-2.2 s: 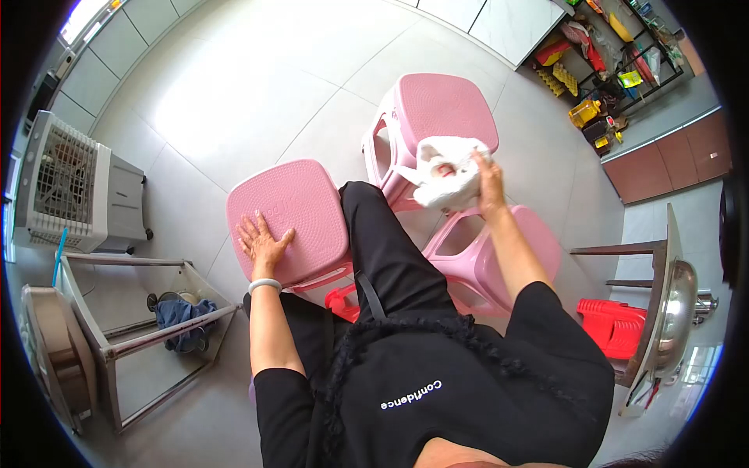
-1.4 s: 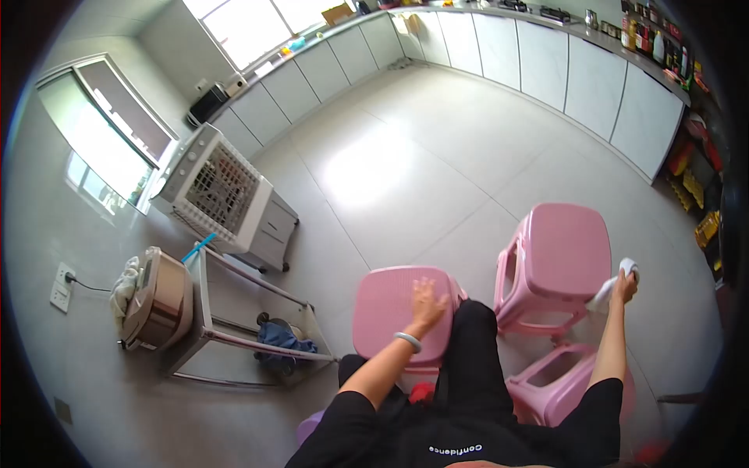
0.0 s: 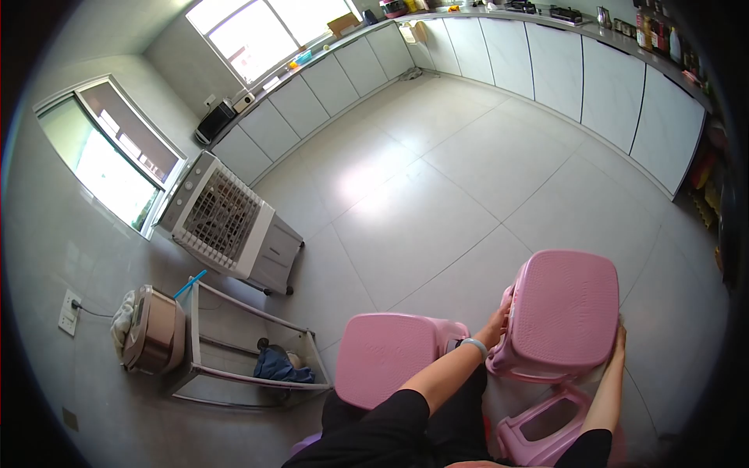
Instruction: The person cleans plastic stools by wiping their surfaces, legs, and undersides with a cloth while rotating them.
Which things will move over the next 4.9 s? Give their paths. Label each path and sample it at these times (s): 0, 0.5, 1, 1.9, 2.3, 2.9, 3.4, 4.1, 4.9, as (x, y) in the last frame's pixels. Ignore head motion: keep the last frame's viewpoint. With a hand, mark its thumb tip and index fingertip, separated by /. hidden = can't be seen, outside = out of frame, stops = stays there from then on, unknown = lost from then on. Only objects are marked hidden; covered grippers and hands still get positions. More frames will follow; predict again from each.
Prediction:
white cloth with pink print: (606, 364) (604, 367) hidden hidden (462, 369) (262, 415) (232, 304) (257, 262) (272, 406)
pink plastic stool: (561, 312) (559, 308) (575, 297) (346, 323) (324, 357) (329, 347) (322, 353) (343, 319) (331, 318)
left hand: (510, 297)/(518, 310) (498, 293)/(511, 307) (476, 277)/(509, 279) (273, 385)/(296, 400) (267, 399)/(290, 409) (285, 390)/(309, 400) (273, 396)/(299, 401) (285, 387)/(305, 380) (293, 388)/(317, 387)
right hand: (618, 313)/(608, 316) (623, 294)/(609, 294) (674, 309)/(667, 291) (464, 339)/(468, 322) (456, 373)/(448, 366) (276, 460)/(261, 443) (230, 333)/(232, 314) (244, 294)/(243, 272) (296, 454)/(272, 431)

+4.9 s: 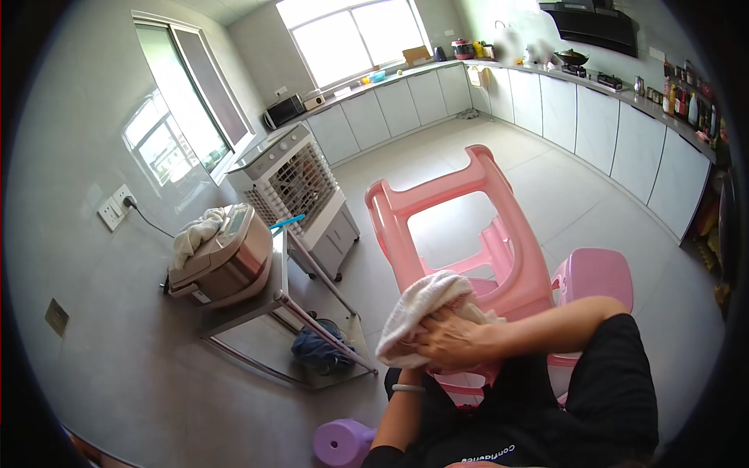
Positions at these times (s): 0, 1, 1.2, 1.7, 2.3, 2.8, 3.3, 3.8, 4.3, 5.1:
white cloth with pink print: (426, 308) (537, 245) (527, 226) (426, 169) (465, 176) (501, 156) (513, 198) (537, 271) (534, 280) (551, 283)
left hand: (408, 319)/(429, 320) (483, 297)/(463, 280) (499, 303)/(479, 292) (502, 308)/(481, 298) (501, 304)/(477, 299) (502, 304)/(478, 297) (502, 301)/(480, 294) (500, 303)/(478, 295) stops
right hand: (432, 368)/(414, 340) (535, 244)/(530, 234) (519, 225)/(517, 215) (387, 204)/(381, 193) (466, 167)/(465, 160) (502, 149)/(502, 141) (518, 203)/(514, 193) (529, 313)/(530, 288) (508, 349)/(505, 328) (544, 289)/(539, 267)

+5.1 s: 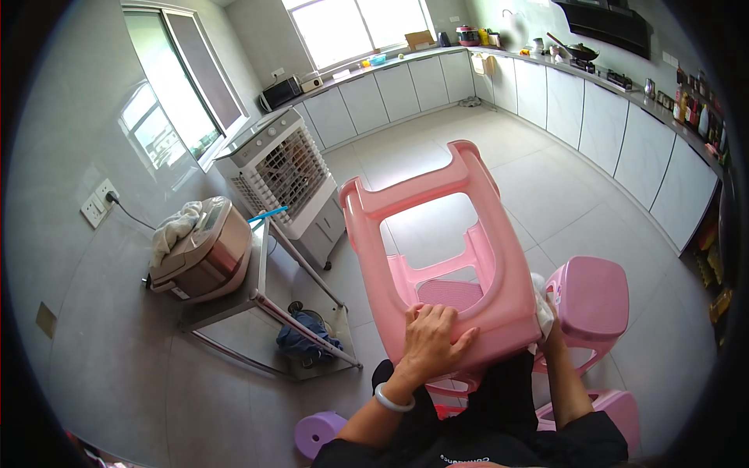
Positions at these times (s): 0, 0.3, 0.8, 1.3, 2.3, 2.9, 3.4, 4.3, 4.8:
white cloth with pink print: (542, 304) (543, 292) (544, 341) (530, 354) (578, 310) (553, 313) (407, 279) (373, 213) (365, 314)
pink plastic stool: (442, 257) (443, 256) (448, 257) (441, 258) (465, 261) (450, 277) (447, 279) (442, 270) (442, 266)
left hand: (474, 329)/(455, 316) (474, 331)/(455, 317) (476, 333)/(458, 318) (473, 332)/(453, 317) (411, 323)/(412, 332) (376, 332)/(402, 339) (384, 315)/(403, 315) (378, 310)/(400, 312) (398, 332)/(387, 313)
right hand: (533, 311)/(530, 285) (540, 284)/(533, 269) (527, 339)/(529, 323) (511, 341)/(513, 330) (570, 298)/(563, 290) (550, 304)/(550, 287) (407, 316)/(413, 296) (356, 223)/(354, 206) (368, 338)/(360, 324)

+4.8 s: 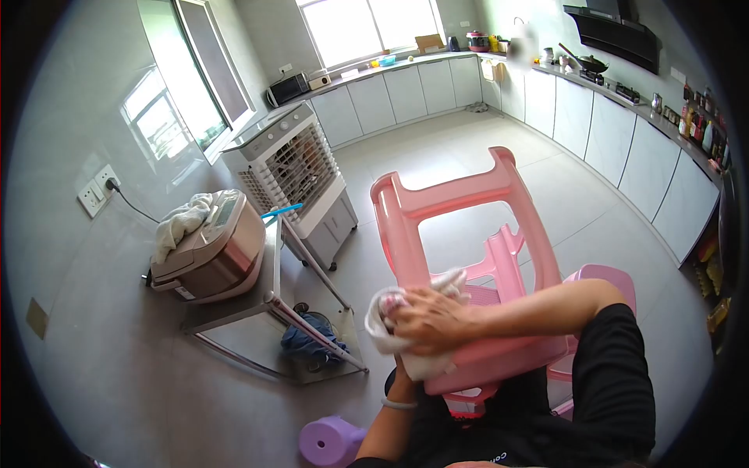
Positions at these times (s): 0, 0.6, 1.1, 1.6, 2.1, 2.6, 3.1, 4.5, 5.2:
white cloth with pink print: (404, 322) (409, 201) (462, 189) (501, 178) (527, 220) (551, 313) (437, 351) (571, 311) (550, 251)
pink plastic stool: (473, 271) (476, 271) (475, 270) (482, 267) (481, 269) (480, 267) (478, 268) (488, 263) (499, 267)
left hand: (426, 339)/(414, 319) (429, 322)/(432, 315) (416, 317)/(428, 314) (417, 312)/(431, 307) (416, 312)/(432, 311) (420, 319)/(429, 314) (415, 318)/(426, 310) (496, 335)/(479, 302) (516, 335)/(495, 338)
right hand: (406, 347)/(398, 332) (402, 213)/(398, 197) (456, 185)/(463, 177) (504, 170)/(499, 158) (534, 216)/(526, 198) (561, 326)/(560, 300) (436, 366)/(417, 350) (578, 312)/(577, 288) (552, 257)/(554, 234)

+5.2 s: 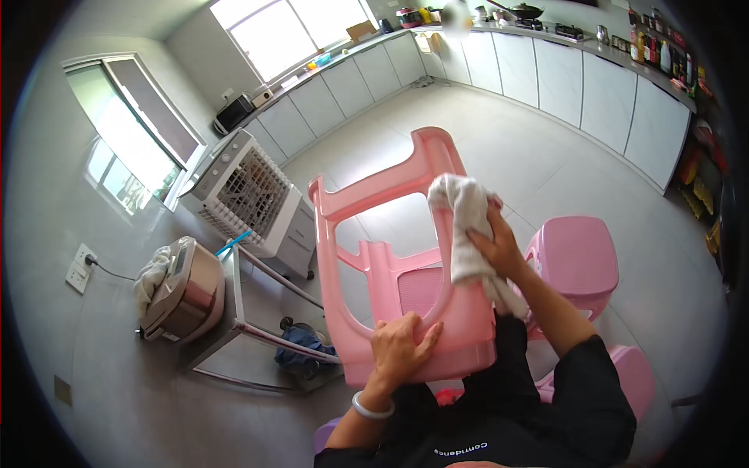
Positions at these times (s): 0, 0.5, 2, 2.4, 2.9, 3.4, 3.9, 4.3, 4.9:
white cloth with pink print: (469, 228) (459, 165) (511, 335) (496, 220) (478, 262) (429, 177) (353, 199) (334, 262) (332, 262)
pink plastic stool: (406, 260) (400, 261) (401, 261) (399, 265) (388, 265) (396, 273) (392, 269) (399, 266) (402, 263)
left hand: (439, 325)/(418, 330) (444, 329)/(421, 329) (441, 323)/(420, 325) (446, 322)/(426, 327) (439, 319)/(420, 326) (455, 319)/(436, 324) (454, 315)/(437, 319) (459, 312)/(441, 313) (463, 322)/(442, 311)
right hand: (472, 235)/(472, 208) (459, 152)/(459, 141) (504, 325)/(493, 323) (494, 214)/(493, 200) (473, 286)/(473, 253) (421, 180)/(412, 155) (319, 229)/(307, 216) (339, 306)/(316, 304) (340, 308)/(316, 303)

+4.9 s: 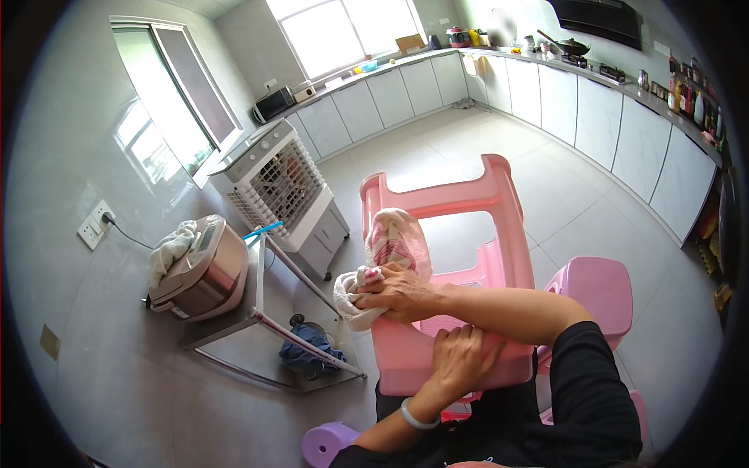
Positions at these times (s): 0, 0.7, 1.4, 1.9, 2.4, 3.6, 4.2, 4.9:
white cloth with pink print: (379, 267) (379, 267) (379, 267) (379, 267) (379, 267) (379, 267) (375, 267) (410, 351)
left hand: (499, 343)/(481, 331) (499, 347)/(480, 333) (500, 347)/(481, 333) (500, 347)/(482, 333) (501, 347)/(482, 333) (495, 354)/(478, 332) (373, 351)/(378, 333) (371, 338)/(380, 331)
right hand: (379, 314)/(355, 306) (380, 312)/(354, 306) (381, 311)/(354, 304) (382, 311)/(355, 304) (382, 312)/(355, 305) (380, 310)/(355, 303) (377, 309)/(353, 301) (436, 395)/(421, 400)

